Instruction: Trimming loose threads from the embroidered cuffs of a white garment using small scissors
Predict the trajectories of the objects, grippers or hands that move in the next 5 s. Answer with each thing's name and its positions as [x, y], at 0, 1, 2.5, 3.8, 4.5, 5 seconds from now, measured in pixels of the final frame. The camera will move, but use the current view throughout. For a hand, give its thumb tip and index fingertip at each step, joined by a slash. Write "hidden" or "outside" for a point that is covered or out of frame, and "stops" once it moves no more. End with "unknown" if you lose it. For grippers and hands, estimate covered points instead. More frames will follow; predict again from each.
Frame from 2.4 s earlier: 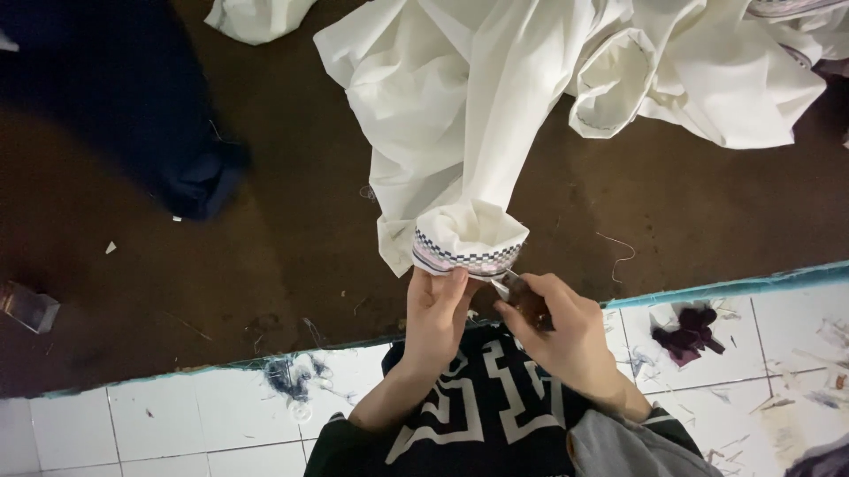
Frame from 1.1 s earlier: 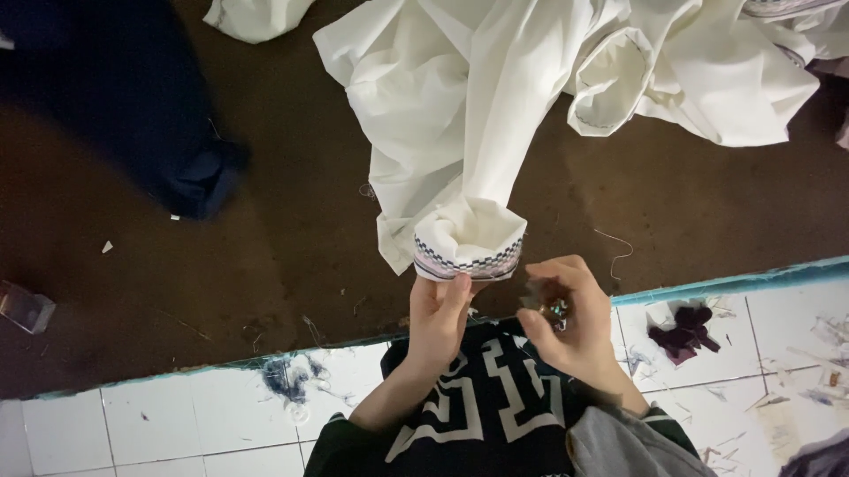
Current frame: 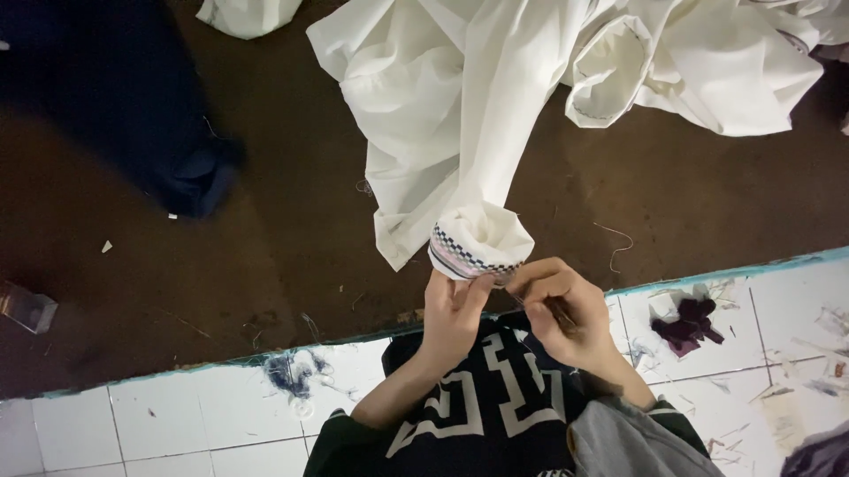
white garment with embroidered cuffs: [475, 139] [474, 142] [475, 145] [475, 138] [459, 130] [464, 131]
small metal scissors: [554, 311] [553, 316] hidden hidden hidden [578, 305]
left hand: [489, 276]/[451, 225] [472, 278]/[446, 232] [498, 283]/[491, 250] [495, 262]/[508, 257] [386, 236]/[381, 175] [435, 271]/[393, 201]
right hand: [531, 299]/[526, 302] [528, 317]/[505, 293] [566, 304]/[543, 296] [539, 314]/[517, 310] [571, 314]/[554, 292] [545, 294]/[544, 281]

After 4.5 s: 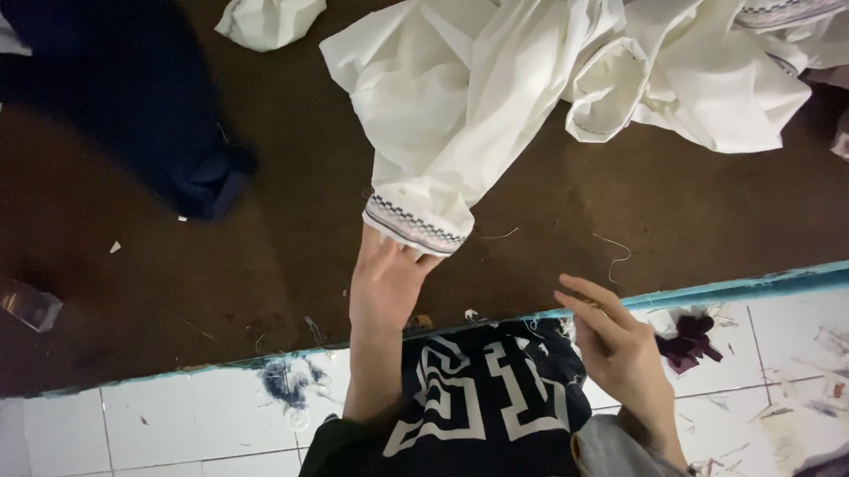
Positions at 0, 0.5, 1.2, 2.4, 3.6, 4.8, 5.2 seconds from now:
small metal scissors: hidden [581, 312] [554, 312] [537, 277] [513, 272] [518, 259] [533, 269]
left hand: [399, 238]/[393, 181] [444, 274]/[404, 206] [444, 263]/[412, 207] [473, 268]/[462, 234] [475, 266]/[454, 218] [473, 263]/[458, 217] [468, 265]/[449, 216]
right hand: [575, 321]/[558, 299] [549, 301]/[549, 288] [518, 310]/[512, 274] [515, 265]/[507, 273] [507, 286]/[510, 273] [530, 256]/[506, 307] [532, 273]/[519, 276]

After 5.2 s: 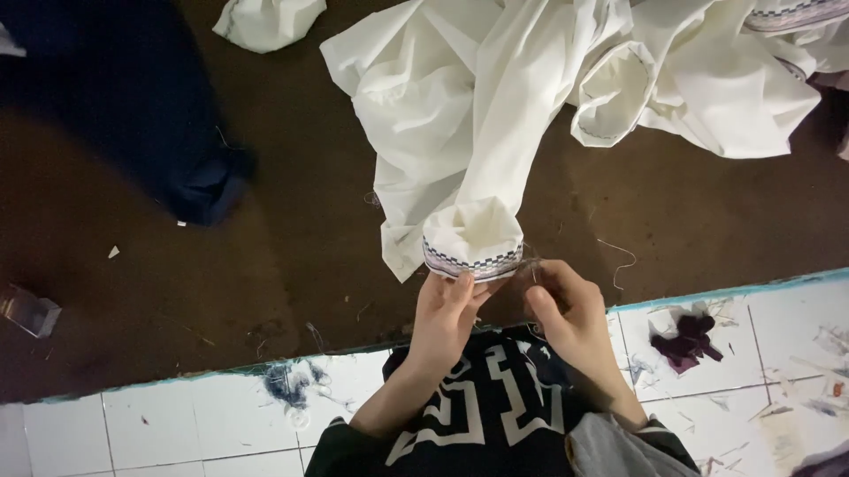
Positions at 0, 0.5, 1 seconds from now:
left hand: [470, 272]/[450, 222] [477, 278]/[447, 225] [506, 289]/[454, 227]
right hand: [535, 280]/[521, 282] [536, 303]/[565, 265] [524, 286]/[521, 292]

